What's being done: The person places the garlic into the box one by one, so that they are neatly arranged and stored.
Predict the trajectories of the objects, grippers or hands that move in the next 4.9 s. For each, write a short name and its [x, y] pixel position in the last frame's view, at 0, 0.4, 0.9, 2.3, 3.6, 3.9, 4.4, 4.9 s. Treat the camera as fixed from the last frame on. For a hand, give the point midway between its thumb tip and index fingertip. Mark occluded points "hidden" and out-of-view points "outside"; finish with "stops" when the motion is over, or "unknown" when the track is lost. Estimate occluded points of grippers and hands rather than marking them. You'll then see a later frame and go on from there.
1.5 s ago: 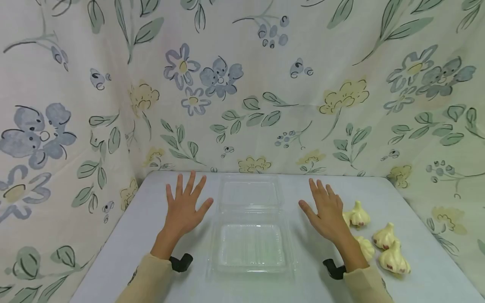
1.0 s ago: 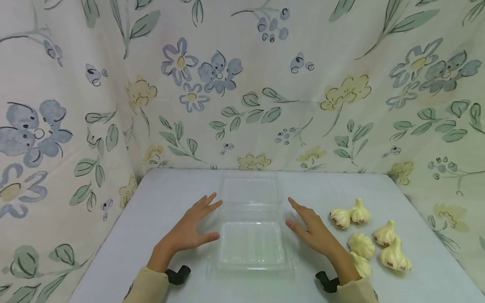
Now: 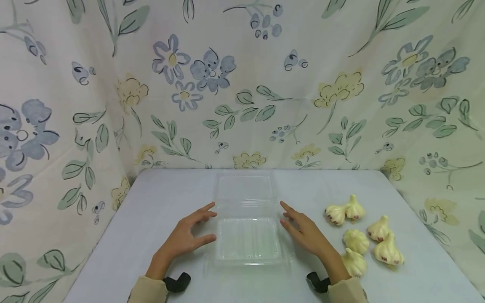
right hand: [281, 213] [281, 212] [283, 210] [359, 207] [385, 233] [387, 238] [386, 243] [383, 243]

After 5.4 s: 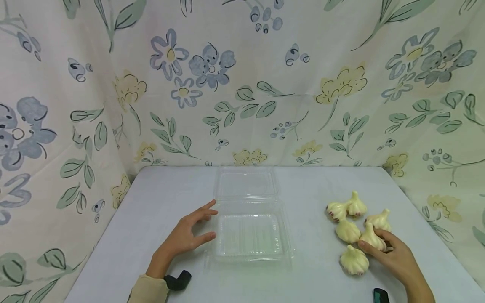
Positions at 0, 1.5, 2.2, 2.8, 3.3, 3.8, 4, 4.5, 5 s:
garlic bulb: [371, 240] [354, 211] [326, 203] [292, 206] [272, 211] [254, 213] [245, 214] [230, 218] [226, 221]
right hand: [370, 236] [351, 210] [322, 203] [288, 206] [266, 212] [247, 215] [238, 216] [223, 219] [221, 224]

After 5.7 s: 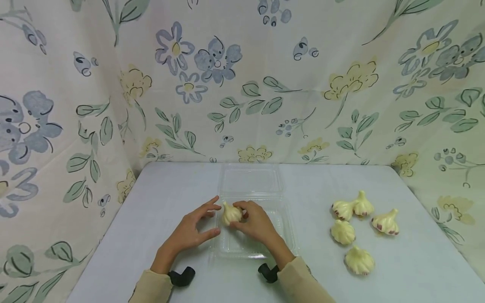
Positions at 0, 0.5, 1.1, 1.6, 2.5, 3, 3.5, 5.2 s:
right hand: [230, 217] [231, 216] [233, 216] [248, 210] [289, 207] [309, 206] [319, 212] [350, 253]

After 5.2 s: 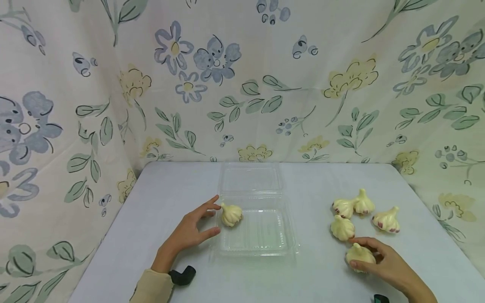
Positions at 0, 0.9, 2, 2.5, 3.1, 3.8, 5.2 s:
garlic bulb: [360, 258] [342, 242] [333, 235] [332, 233] [323, 218] [286, 215] [242, 230]
right hand: [351, 251] [333, 237] [330, 231] [328, 229] [320, 216] [284, 213] [239, 232]

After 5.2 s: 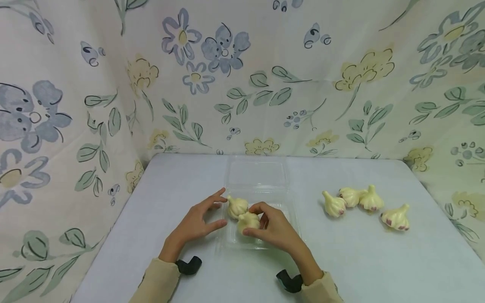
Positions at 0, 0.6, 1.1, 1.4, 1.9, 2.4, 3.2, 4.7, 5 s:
garlic bulb: [248, 223] [243, 227] [242, 230] stops
right hand: [244, 224] [239, 228] [238, 232] [238, 233] [241, 232] [248, 225] [283, 209] [334, 205] [331, 208]

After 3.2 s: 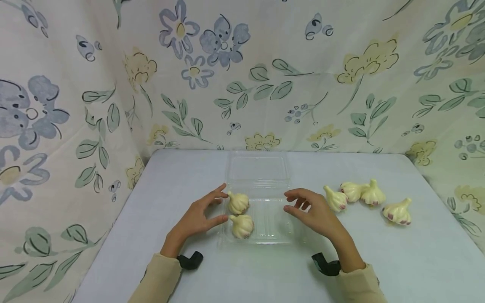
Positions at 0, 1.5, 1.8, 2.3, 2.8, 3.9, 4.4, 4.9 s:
garlic bulb: [336, 199] [336, 199] [334, 201] [332, 201] [330, 201] [317, 192] [307, 191] [290, 192]
right hand: [284, 204] [335, 199] [333, 202] [331, 202] [330, 200] [316, 192] [308, 190] [290, 192]

